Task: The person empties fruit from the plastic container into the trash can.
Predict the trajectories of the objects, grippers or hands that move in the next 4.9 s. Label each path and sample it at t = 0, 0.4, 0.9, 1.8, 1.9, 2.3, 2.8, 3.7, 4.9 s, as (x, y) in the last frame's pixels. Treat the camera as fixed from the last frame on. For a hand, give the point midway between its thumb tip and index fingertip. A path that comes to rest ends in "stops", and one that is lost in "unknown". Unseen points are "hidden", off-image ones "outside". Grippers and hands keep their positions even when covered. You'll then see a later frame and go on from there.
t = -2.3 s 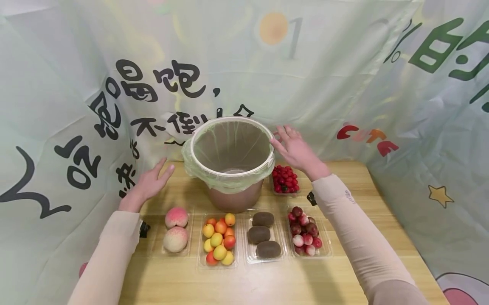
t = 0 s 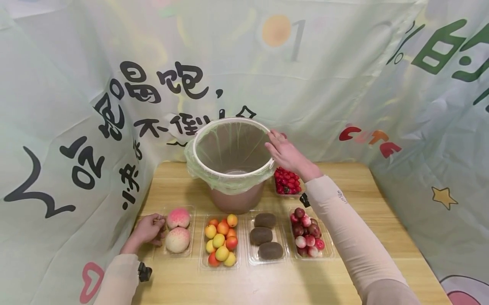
clear plastic peach container: (176, 233) (176, 232) (173, 231) (167, 200) (167, 196) (167, 182) (163, 161) (190, 138) (213, 129)
pair of pink peaches: (178, 230) (178, 231) (174, 228) (168, 197) (169, 194) (170, 179) (164, 158) (191, 135) (214, 128)
left hand: (166, 223) (166, 224) (161, 221) (155, 191) (155, 188) (155, 174) (152, 153) (179, 131) (197, 116)

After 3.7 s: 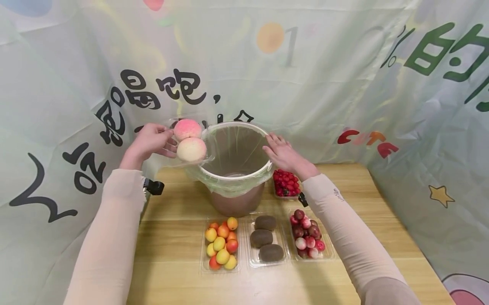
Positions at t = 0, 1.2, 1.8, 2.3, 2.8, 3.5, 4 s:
clear plastic peach container: (189, 142) (211, 133) (209, 128) (208, 127) (207, 124) (205, 121) (202, 120)
pair of pink peaches: (189, 140) (212, 132) (212, 130) (213, 130) (214, 127) (222, 144) (243, 173)
left hand: (178, 135) (196, 121) (194, 116) (193, 116) (196, 114) (194, 109) (193, 107)

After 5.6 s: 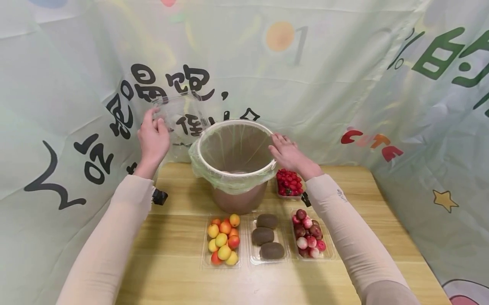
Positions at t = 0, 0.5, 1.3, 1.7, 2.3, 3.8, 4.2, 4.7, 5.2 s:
clear plastic peach container: (180, 126) (163, 134) (171, 170) (175, 192) (172, 225) (171, 238) stops
left hand: (162, 112) (143, 122) (154, 154) (159, 179) (161, 208) (157, 208) (180, 209) (201, 221) (206, 228)

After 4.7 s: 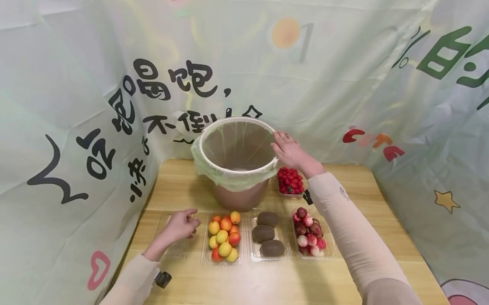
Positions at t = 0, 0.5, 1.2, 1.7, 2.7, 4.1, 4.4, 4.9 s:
clear plastic apricot container: (223, 239) (223, 239) (224, 238) (223, 238) (224, 225) (224, 182) (226, 170) (226, 151)
bunch of yellow and orange apricots: (224, 237) (224, 237) (224, 237) (224, 237) (226, 224) (224, 182) (227, 170) (226, 151)
left hand: (202, 218) (207, 226) (212, 232) (211, 233) (212, 217) (209, 179) (212, 168) (212, 151)

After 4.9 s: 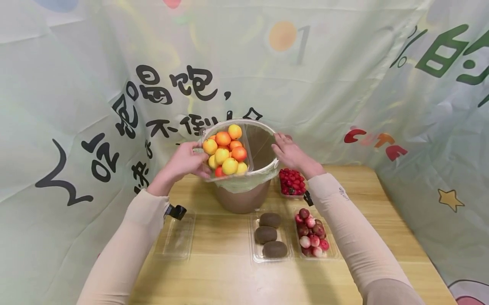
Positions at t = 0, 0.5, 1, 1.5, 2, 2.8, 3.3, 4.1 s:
clear plastic apricot container: (226, 152) (231, 139) (227, 129) (228, 128) stops
bunch of yellow and orange apricots: (226, 152) (230, 136) (227, 130) (227, 132) (225, 128) (228, 127) (230, 140) (229, 141)
left hand: (212, 153) (215, 135) (213, 127) (213, 127) (212, 126) (214, 124) stops

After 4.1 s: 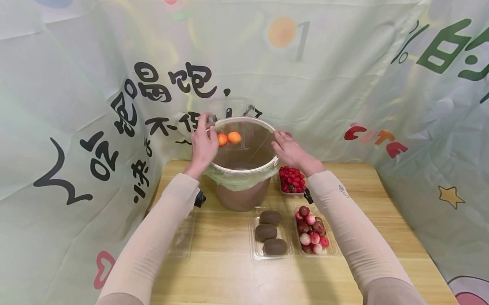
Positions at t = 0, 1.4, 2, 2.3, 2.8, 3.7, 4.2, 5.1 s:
clear plastic apricot container: (229, 123) (229, 121) (228, 120) (218, 119) (209, 130) (211, 149) (212, 161) (213, 197)
bunch of yellow and orange apricots: (228, 139) hidden (239, 168) stops
left hand: (216, 120) (215, 117) (214, 117) (207, 117) (195, 132) (194, 148) (194, 159) (198, 193)

